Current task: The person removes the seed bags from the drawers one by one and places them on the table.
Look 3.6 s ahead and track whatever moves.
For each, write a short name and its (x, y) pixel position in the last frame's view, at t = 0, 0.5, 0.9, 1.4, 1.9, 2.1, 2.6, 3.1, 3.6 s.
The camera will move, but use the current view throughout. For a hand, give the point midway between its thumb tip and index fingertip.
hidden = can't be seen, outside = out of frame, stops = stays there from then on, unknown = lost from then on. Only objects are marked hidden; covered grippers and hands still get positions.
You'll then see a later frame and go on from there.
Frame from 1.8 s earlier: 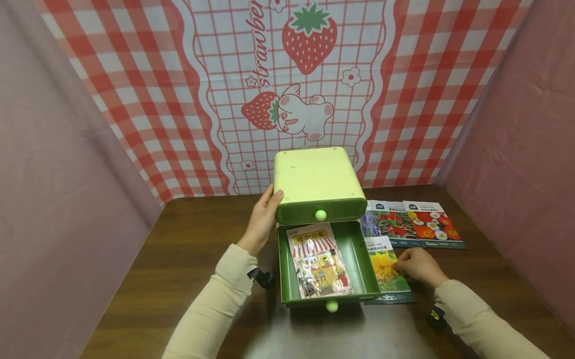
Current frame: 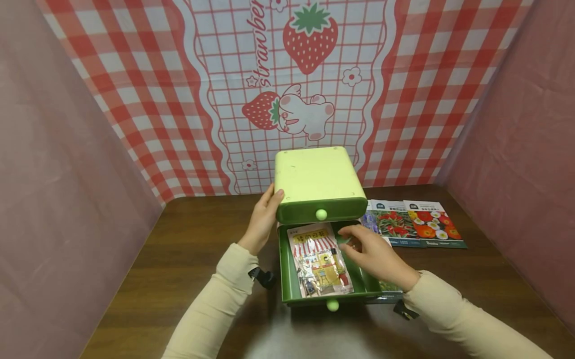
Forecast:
right hand: (343, 240) (327, 253) (326, 256) (324, 257) (322, 256) (325, 248) (334, 244) (332, 256) (335, 249)

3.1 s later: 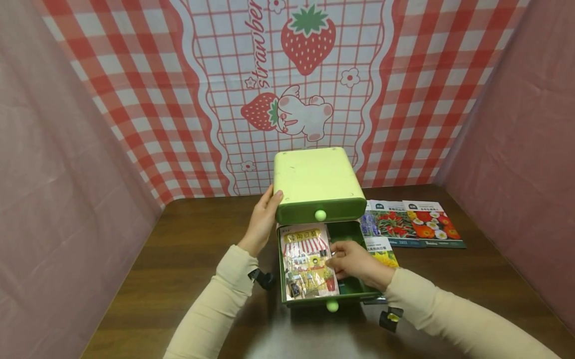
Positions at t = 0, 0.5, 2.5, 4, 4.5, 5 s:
pink illustrated seed packet: (308, 261) (312, 257) hidden (411, 264) (411, 264) (408, 259)

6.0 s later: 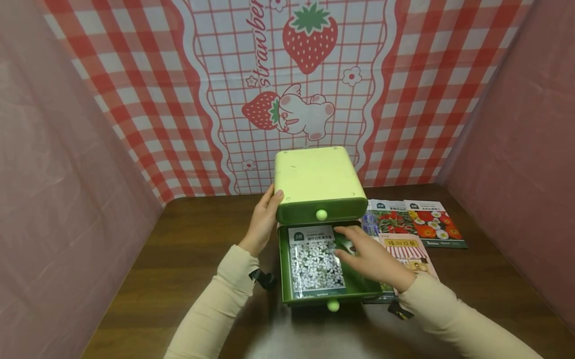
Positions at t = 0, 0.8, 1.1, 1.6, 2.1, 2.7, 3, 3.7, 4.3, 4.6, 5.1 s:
right hand: (340, 239) (324, 247) (325, 242) (325, 237) (328, 231) (331, 230) (330, 229) (331, 226) (333, 228) (333, 237) (330, 251)

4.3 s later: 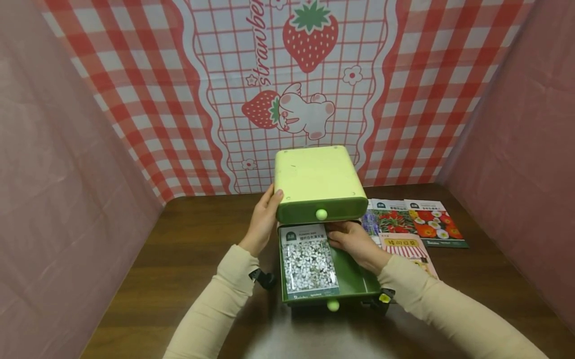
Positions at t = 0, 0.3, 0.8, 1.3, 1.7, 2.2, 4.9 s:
white flower seed packet: (308, 261) (309, 261) (311, 261) (320, 256) (340, 265) (376, 267) (452, 266)
right hand: (334, 227) (333, 237) (331, 251) (340, 241) (357, 244) (390, 244) (475, 264)

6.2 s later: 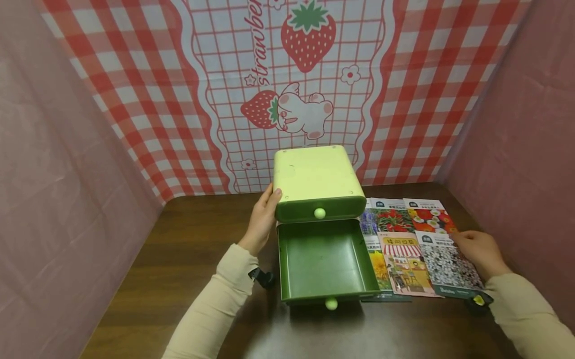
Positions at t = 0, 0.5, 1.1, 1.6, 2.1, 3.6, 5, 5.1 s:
green drawer with round knob: (327, 265) (327, 265) (327, 265) (327, 265) (327, 265) (326, 258) (317, 234) (317, 234)
right hand: (457, 236) (411, 224) (360, 257) (340, 297) (338, 315) (329, 289) (316, 241) (316, 239)

